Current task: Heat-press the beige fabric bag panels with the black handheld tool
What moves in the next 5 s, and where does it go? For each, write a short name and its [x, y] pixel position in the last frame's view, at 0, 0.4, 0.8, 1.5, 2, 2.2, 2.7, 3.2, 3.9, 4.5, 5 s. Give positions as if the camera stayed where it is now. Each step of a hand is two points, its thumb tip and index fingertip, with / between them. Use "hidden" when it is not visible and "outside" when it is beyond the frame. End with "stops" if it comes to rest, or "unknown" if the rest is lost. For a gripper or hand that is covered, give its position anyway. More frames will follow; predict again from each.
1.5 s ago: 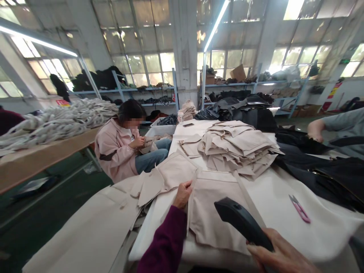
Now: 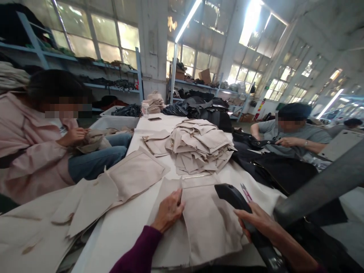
black handheld tool with hose: [240, 203] [234, 199] [234, 198] [275, 212] [277, 230] [278, 252] outside outside [199, 248] [243, 235] [275, 225]
beige fabric bag panel: [202, 224] [201, 218] [201, 222] [204, 222] [204, 221] [204, 219] [206, 219] [216, 223] outside outside [145, 168]
left hand: [183, 201]/[182, 190] [188, 209]/[189, 195] [188, 209]/[189, 196] [191, 209]/[189, 198] [192, 212]/[190, 204] [192, 212]/[190, 204] [173, 210]/[165, 199] [183, 217]/[182, 212] outside/[196, 254] outside/[186, 249] [174, 168]/[185, 156]
right hand: [233, 209]/[240, 222] [229, 197]/[232, 205] [227, 197]/[233, 203] [269, 217]/[274, 228] [268, 239]/[278, 257] outside outside unknown

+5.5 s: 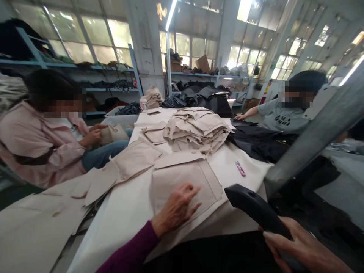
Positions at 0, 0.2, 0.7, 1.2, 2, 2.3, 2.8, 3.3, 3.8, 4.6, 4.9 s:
black handheld tool with hose: [259, 212] [253, 214] [231, 201] [231, 213] [242, 200] [230, 205] [221, 178] [206, 163] [208, 170] [231, 180] [209, 169]
beige fabric bag panel: [185, 186] [184, 192] [181, 191] [182, 192] [182, 192] [182, 193] [189, 193] [185, 192] [186, 193] [199, 198] [196, 201]
left hand: [197, 206]/[201, 192] [188, 196]/[191, 184] [189, 198]/[190, 184] [189, 198]/[190, 184] [189, 198]/[190, 184] [189, 198]/[190, 185] [184, 162]/[186, 163] [183, 169]/[192, 164] [183, 170]/[193, 169] [192, 180]/[196, 179] [191, 186]/[195, 185]
right hand: [259, 231]/[274, 252] [252, 234]/[263, 252] [229, 213]/[237, 223] [231, 229]/[241, 244] [238, 213]/[248, 229] [230, 220]/[239, 233] [218, 188]/[224, 197] [202, 169]/[207, 178] [205, 176]/[210, 184] [228, 190]/[238, 205] [205, 175]/[212, 181]

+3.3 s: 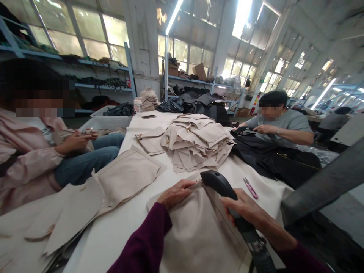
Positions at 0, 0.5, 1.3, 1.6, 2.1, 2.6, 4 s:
black handheld tool with hose: [224, 190] [227, 199] [262, 218] [230, 200] [207, 181] [206, 190] [243, 201]
beige fabric bag panel: [196, 227] [197, 225] [210, 228] [208, 231] [199, 224] [194, 220] [199, 225]
left hand: [192, 194]/[202, 186] [192, 195]/[202, 191] [202, 207]/[205, 204] [201, 215]/[204, 212] [203, 216]/[206, 216] [205, 215]/[207, 212] [194, 188]/[196, 194]
right hand: [221, 199]/[228, 211] [225, 209]/[232, 220] [263, 235]/[278, 259] [226, 209]/[235, 218] [202, 182]/[207, 184] [202, 194]/[207, 194] [243, 216]/[253, 225]

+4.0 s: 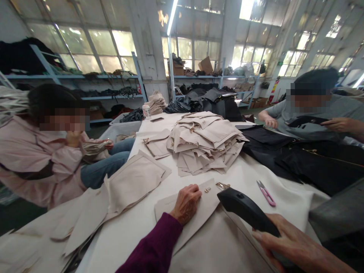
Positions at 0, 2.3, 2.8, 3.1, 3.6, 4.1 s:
black handheld tool with hose: [250, 214] hidden hidden hidden [250, 260] [244, 226]
beige fabric bag panel: [208, 231] [132, 202] stops
beige fabric bag panel: hidden [214, 129] [221, 131] [217, 178] [210, 185] [211, 187]
left hand: [197, 194]/[199, 200] [184, 145]/[185, 141] [209, 145]/[211, 144] [207, 210]/[214, 201] [185, 225]/[199, 206] [193, 223]/[207, 211]

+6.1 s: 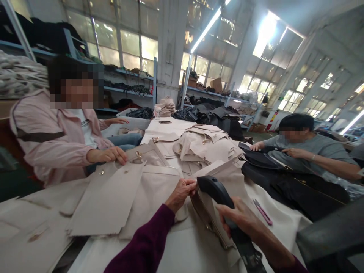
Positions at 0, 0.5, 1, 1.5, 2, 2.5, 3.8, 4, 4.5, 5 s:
black handheld tool with hose: [220, 196] [225, 193] [253, 216] [260, 222] [251, 229] [237, 238] [207, 229] [225, 235] [278, 236] [264, 242]
beige fabric bag panel: [219, 203] [226, 213] [229, 216] [236, 216] [222, 219] [205, 222] [204, 237] [192, 222] [190, 263] [177, 264]
left hand: [200, 183]/[198, 192] [205, 188]/[199, 197] [198, 192]/[195, 200] [218, 196]/[213, 199] unknown
right hand: [216, 203]/[222, 218] [220, 201]/[227, 216] [249, 229]/[259, 250] [258, 237]/[268, 260] unknown

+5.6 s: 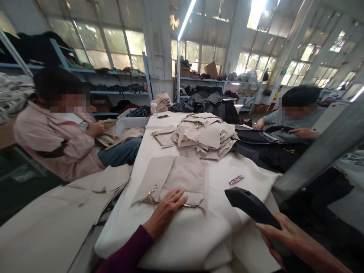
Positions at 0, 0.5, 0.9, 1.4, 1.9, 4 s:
black handheld tool with hose: [254, 208] [213, 201] [215, 208] [204, 192] [198, 193] [174, 224]
left hand: [177, 204]/[188, 198] [176, 205]/[187, 199] [177, 206]/[186, 200] [162, 184]/[160, 181] [153, 177]/[148, 184] [159, 180]/[157, 186]
right hand: [251, 222]/[266, 239] [211, 212]/[218, 216] [214, 221]/[221, 226] [202, 204]/[212, 210] [196, 212]/[202, 212] [179, 243]/[178, 234]

